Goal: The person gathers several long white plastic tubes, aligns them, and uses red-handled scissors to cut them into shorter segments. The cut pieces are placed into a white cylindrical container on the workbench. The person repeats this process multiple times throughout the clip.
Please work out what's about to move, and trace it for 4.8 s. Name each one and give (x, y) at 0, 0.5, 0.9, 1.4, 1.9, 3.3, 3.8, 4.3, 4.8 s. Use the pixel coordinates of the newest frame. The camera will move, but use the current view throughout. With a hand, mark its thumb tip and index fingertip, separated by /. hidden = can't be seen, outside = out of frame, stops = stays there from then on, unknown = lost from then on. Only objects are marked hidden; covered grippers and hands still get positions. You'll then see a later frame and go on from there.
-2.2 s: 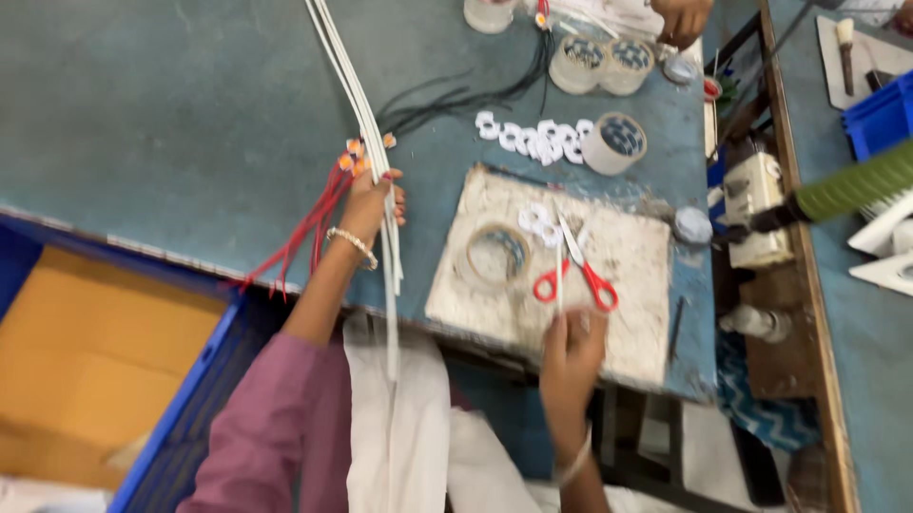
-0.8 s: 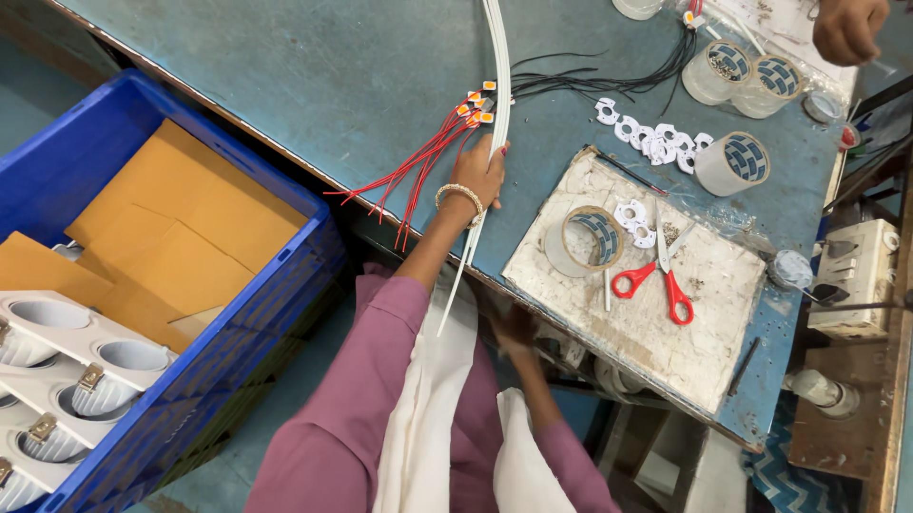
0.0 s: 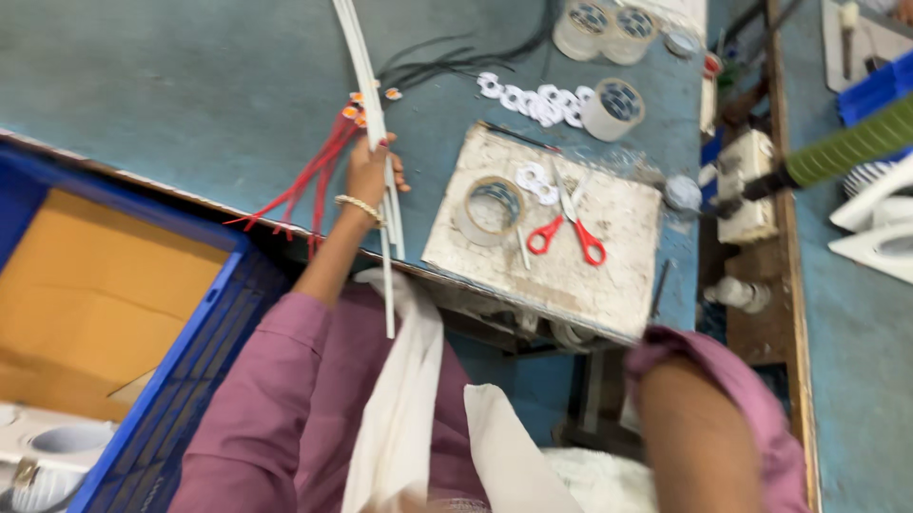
bundle of long white tubes: (369, 100) (379, 116) (370, 133) (382, 145) (386, 138) (395, 152) (380, 157) stops
left hand: (387, 141)/(395, 137) (405, 179)/(417, 169) (398, 214)/(413, 201) (404, 214)/(423, 203) (409, 204)/(427, 194) (406, 175)/(425, 169) (425, 309)/(438, 307) (423, 320)/(435, 315) (429, 296)/(443, 296)

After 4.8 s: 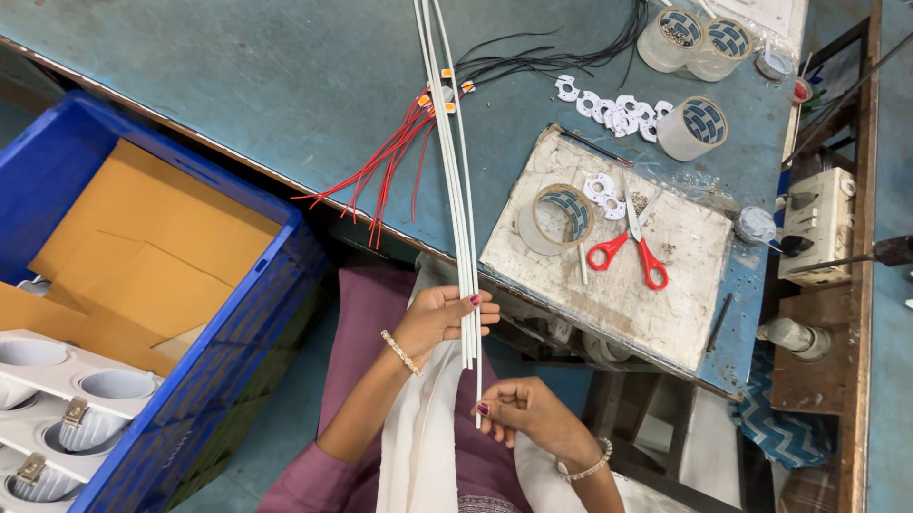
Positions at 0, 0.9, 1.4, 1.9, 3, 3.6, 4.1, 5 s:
short white tube: (582, 264) (582, 264) (582, 264) (582, 264) (582, 264) (582, 264) (582, 264) (487, 325)
left hand: (475, 296)/(486, 298) (484, 316)/(493, 318) (481, 327)/(493, 326) (481, 331)/(494, 329) (482, 327)/(491, 327) (483, 327)/(492, 327) (471, 331)/(481, 331) (475, 332)/(487, 332)
right hand: (483, 403)/(482, 417) (468, 407)/(501, 352) (467, 390)/(496, 343) (470, 391)/(497, 338) (488, 367)/(474, 381) (492, 360)/(469, 375) (517, 345)/(499, 357) (504, 368)/(499, 370)

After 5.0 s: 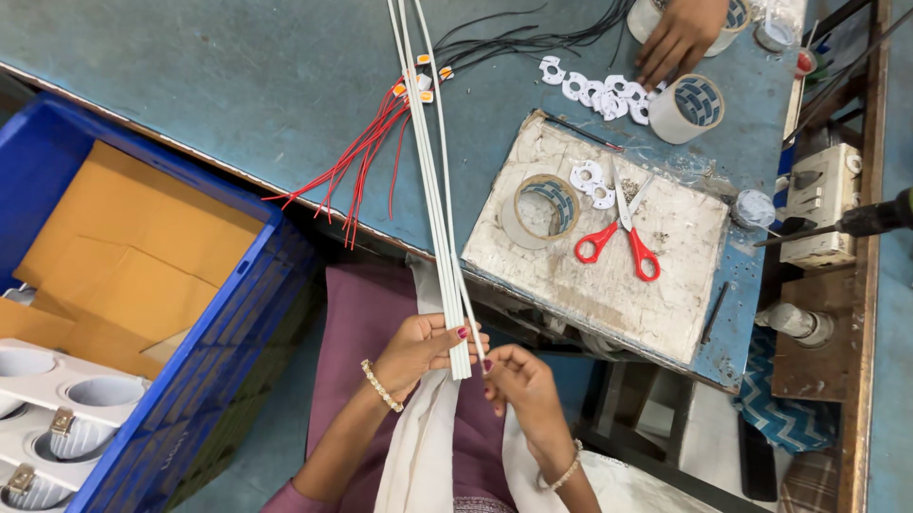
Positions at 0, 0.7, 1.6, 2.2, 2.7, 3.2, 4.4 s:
bundle of long white tubes: (427, 150) (427, 149) (429, 128) (431, 111) (419, 89) (406, 66) (467, 69)
short white tube: (472, 322) (466, 312) (462, 312) (468, 299) hidden hidden hidden
right hand: (494, 364)/(489, 366) (485, 363)/(480, 367) (459, 356)/(437, 369) (455, 349)/(439, 363) unknown

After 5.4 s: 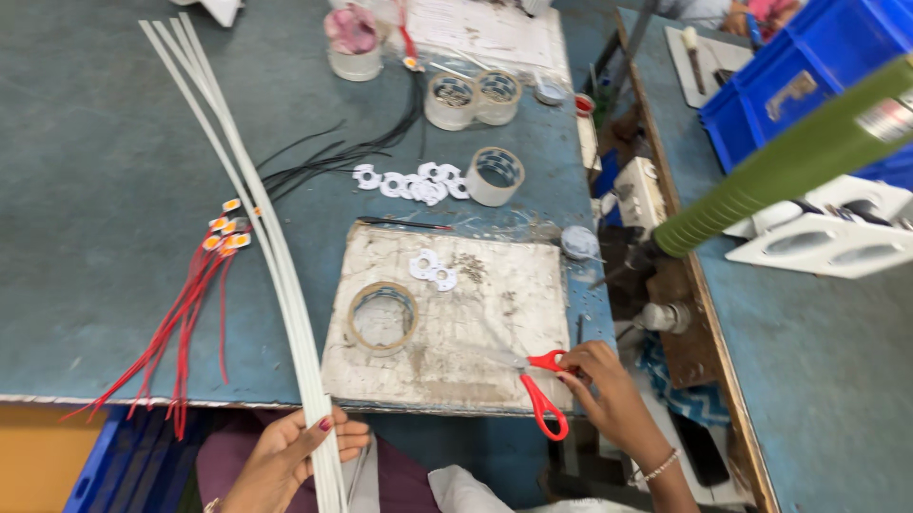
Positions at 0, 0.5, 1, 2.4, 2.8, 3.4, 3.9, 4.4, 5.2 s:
bundle of long white tubes: (271, 256) (275, 261) (281, 257) (300, 283) (303, 284) (298, 287) (296, 287) (287, 281) (286, 285)
red-handled scissors: (525, 368) (515, 373) (534, 366) (395, 450) (390, 447) (402, 443) (410, 443) (416, 444) (421, 449)
left hand: (323, 423)/(343, 420) (325, 428)/(345, 426) (332, 424)/(350, 426) (351, 484)/(373, 492) (356, 481)/(378, 488) (351, 483)/(368, 491) (348, 484)/(365, 492) stops
right hand: (562, 375)/(563, 363) (545, 406)/(558, 373) (566, 400)/(570, 375) (461, 460)/(429, 461) (460, 453)/(431, 454) (460, 453)/(461, 435) (459, 449)/(468, 434) (462, 449)/(472, 440) (463, 450)/(476, 449)

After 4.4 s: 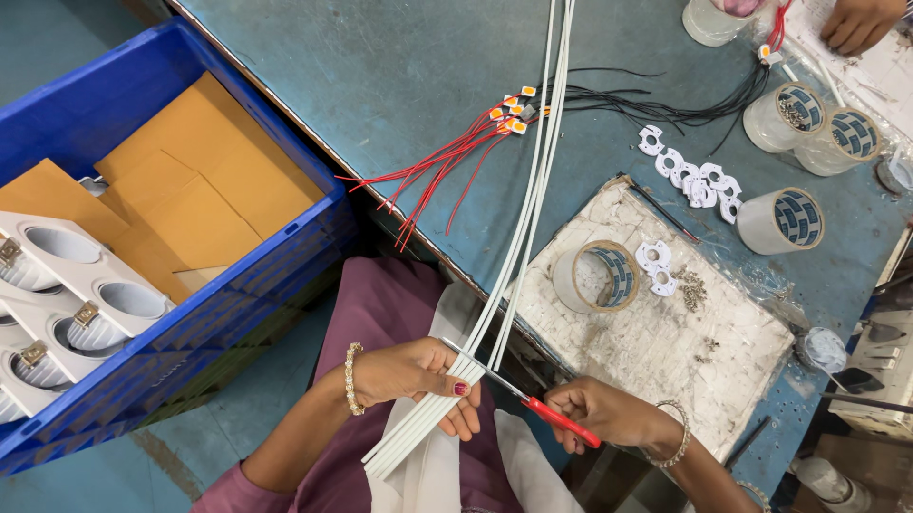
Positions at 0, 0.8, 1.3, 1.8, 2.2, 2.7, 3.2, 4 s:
bundle of long white tubes: (535, 192) (532, 196) (540, 155) stops
red-handled scissors: (526, 400) (529, 408) (542, 419) (643, 400) (671, 390) (677, 383) (682, 374) (665, 361)
bunch of short white tube pieces: hidden hidden (411, 423) (482, 308) (673, 181) (785, 181) (790, 161) (787, 188)
left hand: (467, 388)/(468, 405) (467, 391)/(470, 409) (454, 390)/(458, 407) (511, 257)/(525, 267) (691, 133)/(705, 132) (807, 131)/(810, 125) (811, 151)/(800, 122) (661, 134)/(697, 140)
right hand: (552, 434)/(564, 434) (553, 435)/(563, 445) (572, 457)/(576, 460) (610, 452)/(592, 429) (628, 414)/(626, 401) (628, 393)/(626, 387) (630, 377)/(632, 370) (622, 384)/(643, 389)

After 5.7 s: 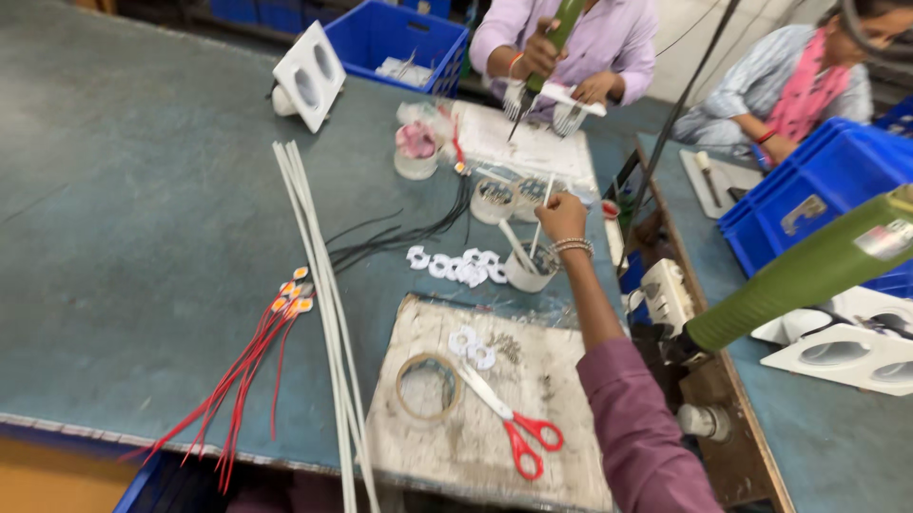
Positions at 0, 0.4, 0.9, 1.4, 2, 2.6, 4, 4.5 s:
bundle of long white tubes: (327, 306) (327, 306) (327, 306) (327, 306) (327, 306) (327, 306) (336, 317) (338, 321)
short white tube: hidden outside outside outside outside outside (396, 447) (393, 459)
short white tube: (542, 217) (539, 252) stops
left hand: (120, 468)/(145, 472) outside outside outside (320, 496)/(350, 504) outside (382, 481)/(395, 477) (391, 488)/(401, 482)
right hand: (533, 205)/(544, 206) (526, 476)/(518, 475) (419, 471)/(422, 446) (413, 455)/(415, 444) outside outside (413, 503)/outside outside

